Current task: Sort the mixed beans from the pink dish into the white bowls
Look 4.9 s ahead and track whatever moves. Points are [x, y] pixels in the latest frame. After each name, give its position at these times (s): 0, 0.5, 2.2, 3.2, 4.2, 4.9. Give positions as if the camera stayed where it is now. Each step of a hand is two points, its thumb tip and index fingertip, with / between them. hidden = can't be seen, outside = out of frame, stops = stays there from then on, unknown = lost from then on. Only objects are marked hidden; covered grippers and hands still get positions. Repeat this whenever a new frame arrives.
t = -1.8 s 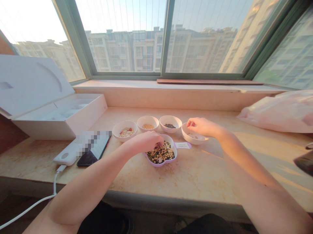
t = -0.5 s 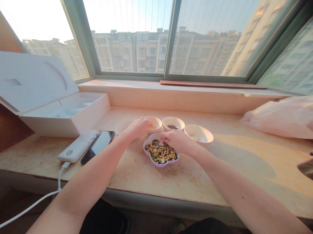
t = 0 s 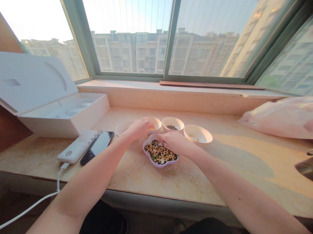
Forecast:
small green bean: [160, 141] [166, 133] [192, 127] hidden hidden hidden
left hand: [150, 130]/[152, 133] [153, 128]/[154, 132] [160, 147]/[163, 156] [147, 127]/[150, 130] stops
right hand: [164, 142]/[161, 144] [164, 139]/[169, 137] [193, 128]/[192, 129] [167, 146]/[162, 149] [159, 152]/[156, 151] [163, 148]/[156, 150]

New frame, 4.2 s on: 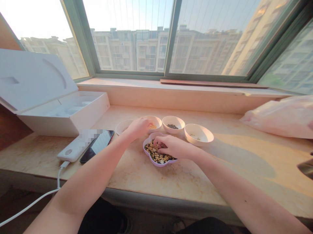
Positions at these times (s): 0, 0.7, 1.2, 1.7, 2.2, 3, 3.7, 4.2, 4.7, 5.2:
black bean: hidden hidden [159, 143] [162, 134] [178, 124] [172, 126] hidden hidden hidden hidden
yellow bean: hidden hidden hidden hidden hidden hidden [164, 138] [149, 123] [151, 124] hidden
left hand: [149, 127]/[152, 130] [150, 127]/[150, 131] [150, 127]/[150, 131] [150, 126]/[151, 130] [158, 132]/[162, 136] [165, 154]/[167, 161] [162, 137]/[166, 143] [148, 126]/[152, 127] [151, 125]/[153, 129] [151, 125]/[154, 128]
right hand: [159, 151]/[156, 150] [163, 147]/[157, 149] [162, 146]/[159, 147] [165, 137]/[159, 138] [179, 124]/[174, 122] [174, 127]/[171, 127] [173, 127]/[171, 128] [165, 146]/[160, 149] [165, 146]/[160, 149] [161, 141]/[159, 142]

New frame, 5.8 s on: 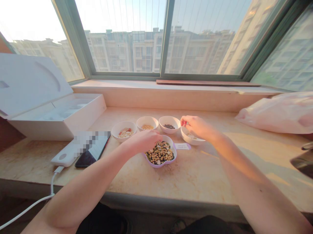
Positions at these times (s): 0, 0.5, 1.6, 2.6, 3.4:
left hand: [155, 140]/[158, 146] [155, 143]/[156, 148] [145, 124]/[147, 127] [149, 128]/[149, 130] [154, 130]/[157, 134]

